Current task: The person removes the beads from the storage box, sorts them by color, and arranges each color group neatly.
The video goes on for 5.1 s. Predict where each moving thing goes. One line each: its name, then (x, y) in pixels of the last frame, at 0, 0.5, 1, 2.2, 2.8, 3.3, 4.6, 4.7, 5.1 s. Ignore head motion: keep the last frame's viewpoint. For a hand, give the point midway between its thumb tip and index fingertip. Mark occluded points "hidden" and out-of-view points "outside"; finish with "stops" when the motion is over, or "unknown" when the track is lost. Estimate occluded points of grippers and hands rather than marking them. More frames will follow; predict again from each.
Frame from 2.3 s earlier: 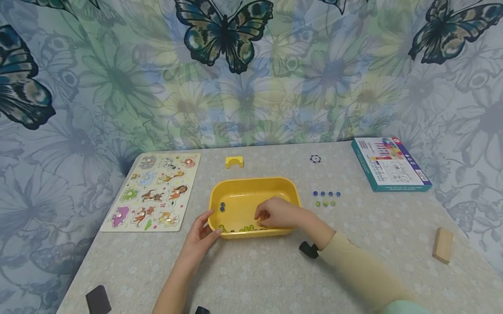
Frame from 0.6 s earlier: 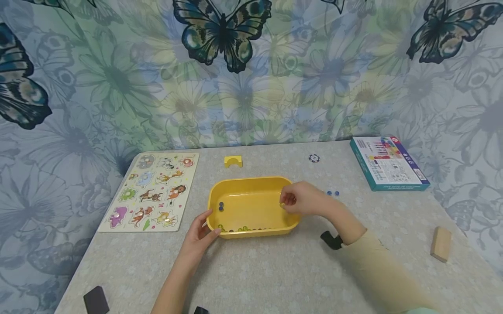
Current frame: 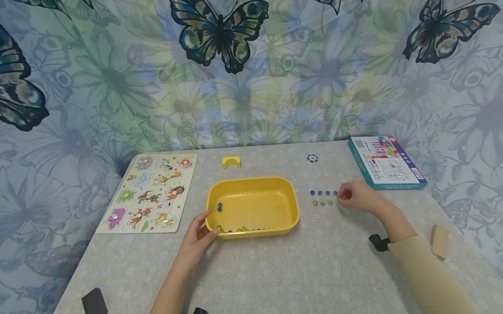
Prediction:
green glass bead: hidden hidden hidden hidden (242, 228) (255, 214) (345, 202) stops
right hand: (332, 200) (332, 203) (332, 202) (243, 224) (237, 229) (251, 215) (339, 202) (339, 203) (337, 197)

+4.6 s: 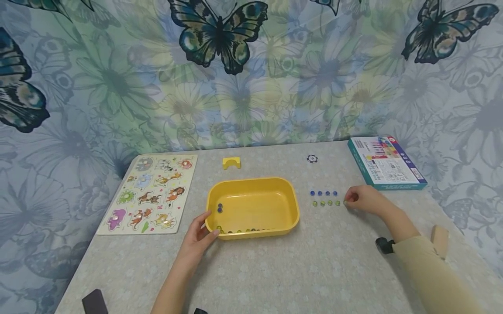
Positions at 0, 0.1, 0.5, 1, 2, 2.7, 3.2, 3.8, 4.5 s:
green glass bead: hidden hidden hidden hidden hidden hidden (267, 224) (315, 193) (353, 201)
right hand: (339, 203) (339, 203) (337, 197) (295, 196) (266, 227) (258, 229) (263, 223) (309, 195) (345, 202)

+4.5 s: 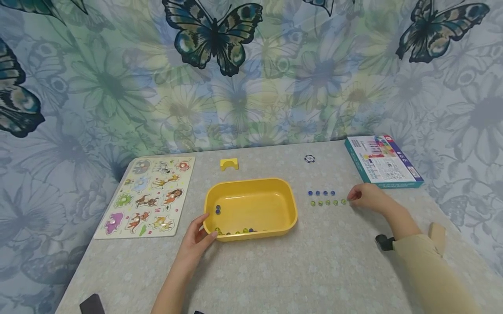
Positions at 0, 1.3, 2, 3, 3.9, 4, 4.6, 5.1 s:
green glass bead: hidden hidden (262, 228) (286, 204) (359, 200) stops
right hand: (343, 201) (282, 203) (257, 228) (280, 205) (352, 201) (351, 201) (350, 200) (335, 189)

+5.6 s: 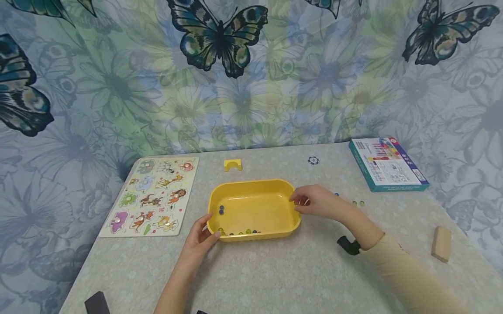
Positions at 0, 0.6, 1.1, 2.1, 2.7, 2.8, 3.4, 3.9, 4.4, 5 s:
blue glass bead: hidden hidden (258, 229) (278, 207) (344, 193) stops
right hand: (287, 206) (265, 228) (251, 229) (272, 209) (336, 194) (337, 196) (335, 195) (328, 184) (284, 197) (248, 229)

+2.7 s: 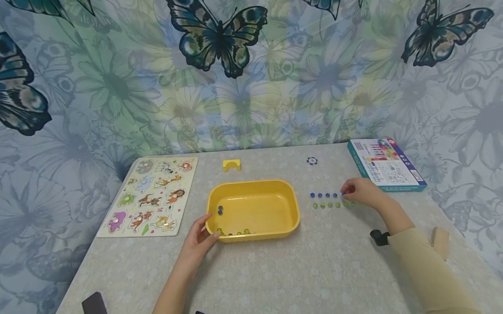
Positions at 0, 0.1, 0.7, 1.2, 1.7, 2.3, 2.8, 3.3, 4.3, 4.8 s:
green glass bead: hidden hidden hidden hidden hidden hidden hidden (232, 231) (274, 200) (355, 192)
right hand: (335, 195) (336, 196) (334, 196) (327, 185) (283, 197) (246, 229) (238, 232) (227, 232) (269, 202) (347, 194)

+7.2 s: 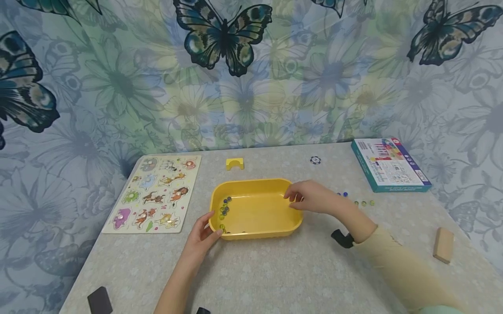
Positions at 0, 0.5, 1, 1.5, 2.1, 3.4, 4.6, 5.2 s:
blue glass bead: hidden hidden hidden (242, 231) (242, 224) (351, 193) stops
right hand: (282, 203) (266, 224) (255, 229) (236, 231) (238, 225) (346, 195) (319, 181) (268, 206)

